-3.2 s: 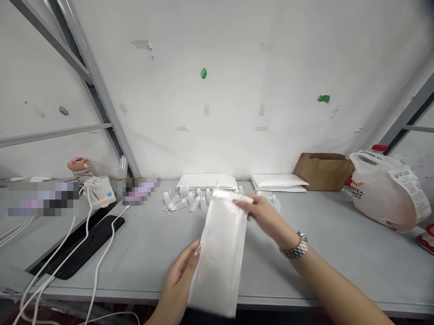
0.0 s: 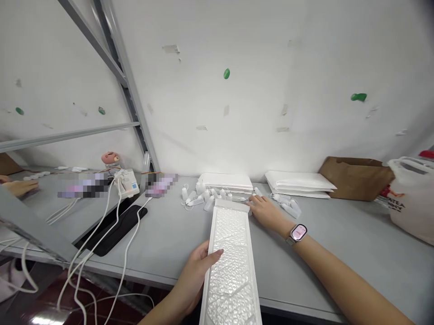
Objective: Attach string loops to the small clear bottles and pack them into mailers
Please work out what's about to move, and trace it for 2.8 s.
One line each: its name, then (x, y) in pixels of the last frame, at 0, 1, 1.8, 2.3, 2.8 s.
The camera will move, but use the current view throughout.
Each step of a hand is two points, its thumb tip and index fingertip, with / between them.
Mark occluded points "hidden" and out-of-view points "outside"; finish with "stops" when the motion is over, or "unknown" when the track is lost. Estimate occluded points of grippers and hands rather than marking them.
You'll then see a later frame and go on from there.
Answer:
white bubble mailer: (231, 266) (231, 265) (232, 281) (230, 282) (230, 275)
small clear bottle: (250, 200) (241, 205) hidden hidden hidden
left hand: (223, 250)/(229, 241) (226, 250)/(229, 239) (230, 249)/(234, 262) (228, 249)/(229, 266) (224, 244)/(224, 263)
right hand: (255, 208)/(246, 206) (246, 209)/(243, 203) (236, 223)/(236, 230) (233, 227)/(245, 246) (249, 204)/(250, 202)

